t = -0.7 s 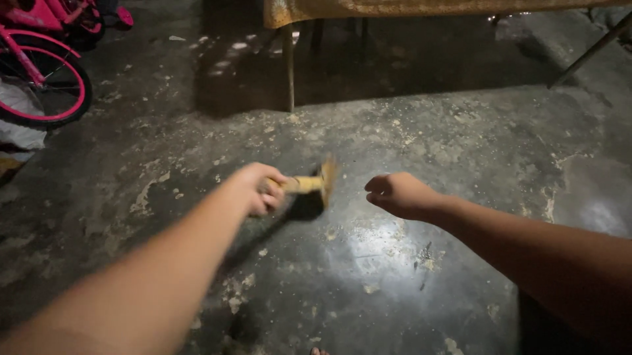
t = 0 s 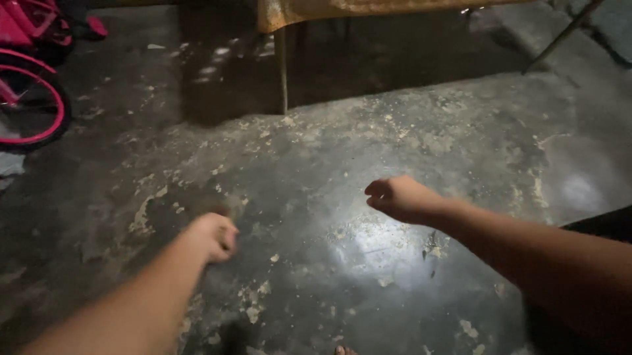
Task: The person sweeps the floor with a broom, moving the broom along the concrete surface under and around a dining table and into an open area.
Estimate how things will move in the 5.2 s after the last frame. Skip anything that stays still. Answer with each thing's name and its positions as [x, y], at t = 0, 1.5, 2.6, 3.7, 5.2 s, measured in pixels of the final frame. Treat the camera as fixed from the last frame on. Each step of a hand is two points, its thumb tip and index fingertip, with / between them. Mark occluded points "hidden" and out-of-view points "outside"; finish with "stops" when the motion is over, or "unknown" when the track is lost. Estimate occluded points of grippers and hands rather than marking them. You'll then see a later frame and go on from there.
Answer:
yellow-handled broom: [221, 215] [211, 216] [240, 190] outside [63, 189]
left hand: [233, 224]/[226, 222] [190, 225]/[187, 228] [235, 193]/[233, 195] outside [60, 197]/[58, 196]
right hand: [371, 203]/[369, 192] [251, 223]/[255, 211] [285, 171]/[286, 164] [53, 188]/[60, 179] [139, 145]/[146, 138]

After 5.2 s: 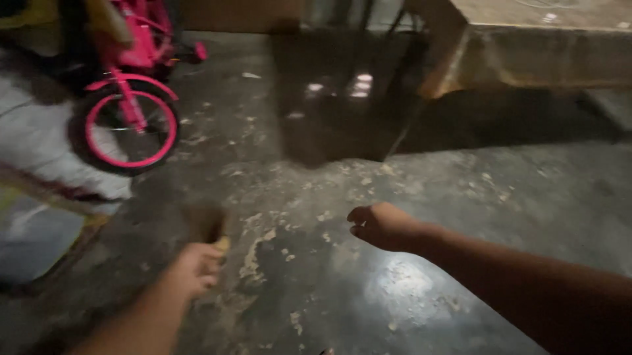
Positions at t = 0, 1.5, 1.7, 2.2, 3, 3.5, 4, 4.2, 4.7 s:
yellow-handled broom: [219, 244] [379, 188] [328, 156] [341, 176] [362, 208] [419, 281] outside outside outside
left hand: [217, 253]/[214, 251] [350, 177]/[348, 183] [309, 160]/[307, 161] [190, 161]/[186, 158] [372, 189]/[370, 203] [448, 256]/[418, 276] outside outside outside
right hand: [354, 229]/[351, 218] [429, 237]/[430, 229] [403, 224]/[405, 217] [333, 207]/[339, 200] [374, 301]/[385, 301] outside outside outside outside

